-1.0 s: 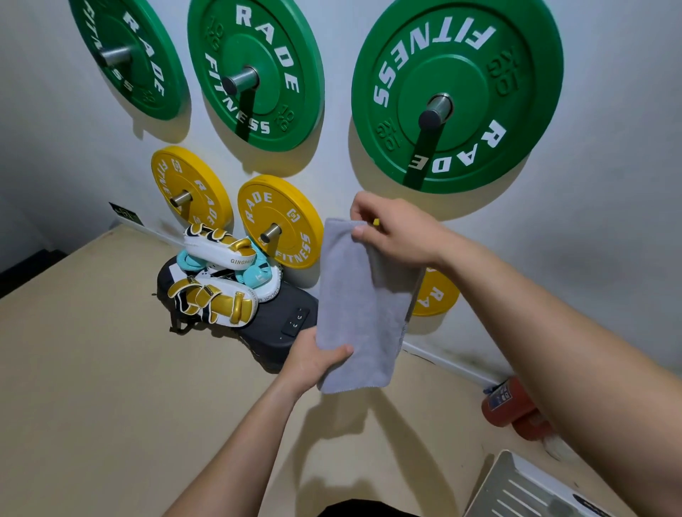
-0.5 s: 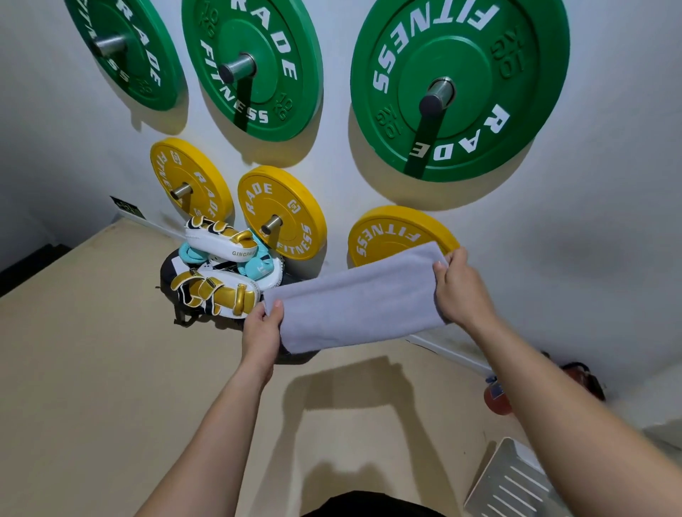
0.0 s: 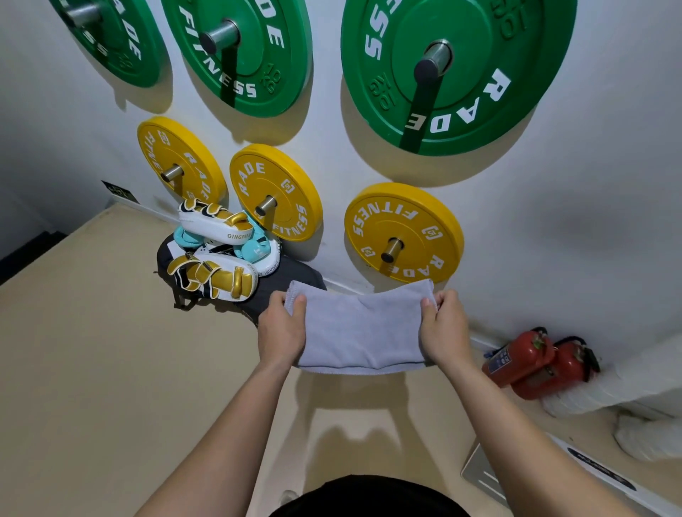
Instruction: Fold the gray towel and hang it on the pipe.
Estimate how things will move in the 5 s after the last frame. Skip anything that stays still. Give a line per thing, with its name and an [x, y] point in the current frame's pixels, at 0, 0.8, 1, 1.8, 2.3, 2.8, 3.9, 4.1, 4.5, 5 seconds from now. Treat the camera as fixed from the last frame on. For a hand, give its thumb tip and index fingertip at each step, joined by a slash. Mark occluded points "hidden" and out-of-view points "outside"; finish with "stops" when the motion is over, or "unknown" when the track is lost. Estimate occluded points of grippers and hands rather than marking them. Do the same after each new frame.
gray towel: [362, 329] [365, 335] [366, 341] [351, 337] [364, 327] [471, 357] hidden hidden hidden hidden
left hand: [298, 294]/[293, 306] [348, 321]/[367, 314] [347, 329]/[360, 316] [335, 308]/[324, 292] [352, 290]/[347, 292] [467, 312]/[444, 314] unknown
right hand: [429, 298]/[432, 308] [357, 320]/[368, 322] [354, 327]/[374, 324] [363, 312]/[372, 308] [374, 307]/[376, 310] [512, 343]/[517, 351] unknown

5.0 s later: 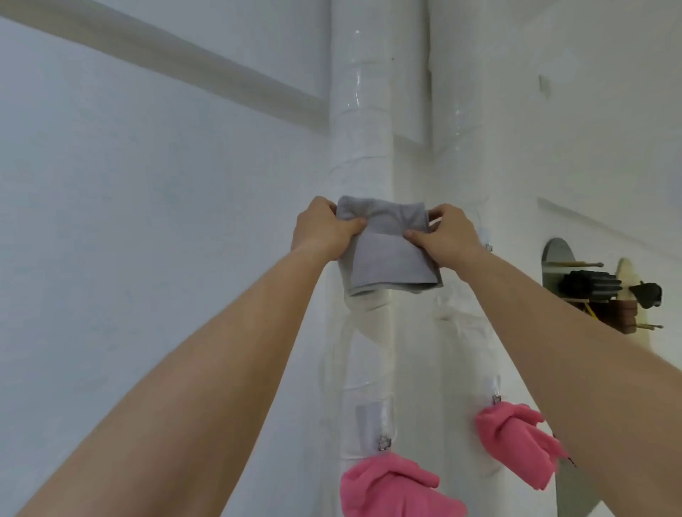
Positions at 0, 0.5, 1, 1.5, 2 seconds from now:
gray towel: [387, 245] [401, 264] [393, 265] stops
left hand: [365, 217]/[339, 213] [369, 234]/[379, 231] [394, 271]/[380, 230] [391, 259]/[385, 241] [398, 259]/[384, 225]
right hand: [404, 234]/[421, 221] [424, 251]/[410, 253] [389, 279]/[387, 245] [394, 270]/[389, 259] [395, 274]/[398, 242]

